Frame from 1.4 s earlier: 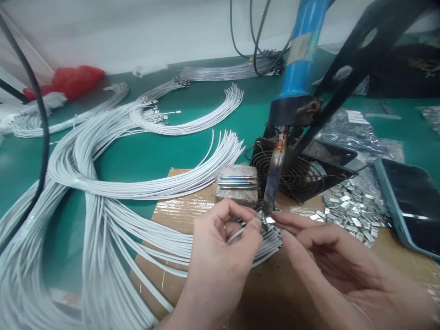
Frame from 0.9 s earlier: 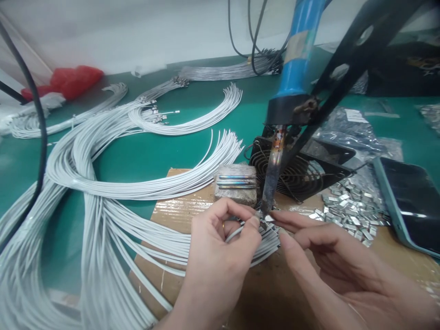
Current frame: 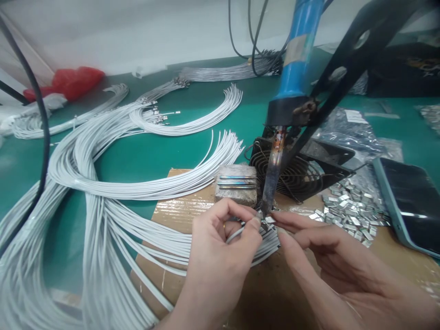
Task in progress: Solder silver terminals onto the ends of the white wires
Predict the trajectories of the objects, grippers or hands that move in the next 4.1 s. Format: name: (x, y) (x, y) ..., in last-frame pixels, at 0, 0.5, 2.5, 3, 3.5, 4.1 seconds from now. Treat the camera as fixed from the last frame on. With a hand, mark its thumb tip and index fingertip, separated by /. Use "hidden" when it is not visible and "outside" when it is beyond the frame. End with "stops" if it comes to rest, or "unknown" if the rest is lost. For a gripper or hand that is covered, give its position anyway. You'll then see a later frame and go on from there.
white wire with silver terminal: (234, 235) (235, 234) (251, 282) (254, 281) stops
yellow cleaning sponge: hidden hidden hidden outside (361, 252) (269, 228)
left hand: (270, 223)/(257, 226) (270, 223)/(257, 228) (271, 268)/(271, 285) unknown

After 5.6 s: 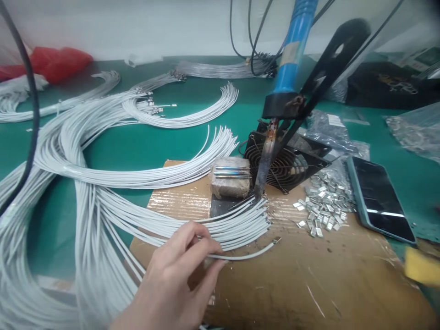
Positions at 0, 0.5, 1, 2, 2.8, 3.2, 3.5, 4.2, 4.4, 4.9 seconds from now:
white wire with silver terminal: (253, 256) outside stops
white wire: hidden hidden (247, 276) (254, 275) (257, 273) (257, 274) (257, 277) (260, 281) stops
thin solder wire: hidden hidden hidden (336, 309) (337, 305) (331, 309) (343, 294) (344, 305) (337, 315) (338, 321)
left hand: (211, 253)/(222, 255) (205, 263)/(212, 273) (209, 278)/(213, 288) (273, 274)/(254, 283) (267, 264)/(257, 292) (272, 271)/(259, 301) (268, 269)/(253, 303) (271, 277)/(257, 307) (273, 275)/(256, 306) (270, 281)/(255, 310)

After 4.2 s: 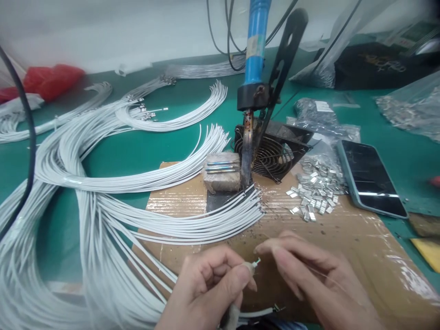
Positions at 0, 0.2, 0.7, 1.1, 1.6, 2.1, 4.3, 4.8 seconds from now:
white wire: (252, 266) (251, 266) (252, 269) (254, 272) (256, 268) (244, 252) (221, 265) (222, 265)
thin solder wire: (330, 280) (322, 289) (324, 294) (320, 286) (331, 283) (308, 290) hidden hidden
right hand: (270, 249)/(262, 258) (256, 262)/(247, 266) (260, 268)/(248, 270) (258, 267)/(263, 287) (267, 265)/(265, 287) (260, 254)/(252, 252) unknown

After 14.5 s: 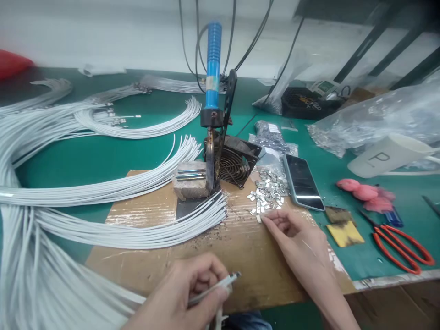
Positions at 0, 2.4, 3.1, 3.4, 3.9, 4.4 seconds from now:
white wire with dark tip: hidden (206, 278) (214, 283) (212, 280) (215, 281) (224, 282)
thin solder wire: hidden (291, 259) (282, 271) (277, 276) (300, 263) (318, 253)
small silver terminal: (259, 218) (257, 255) (244, 262) (238, 265) hidden hidden
right hand: (263, 218)/(266, 220) (250, 250)/(244, 250) unknown

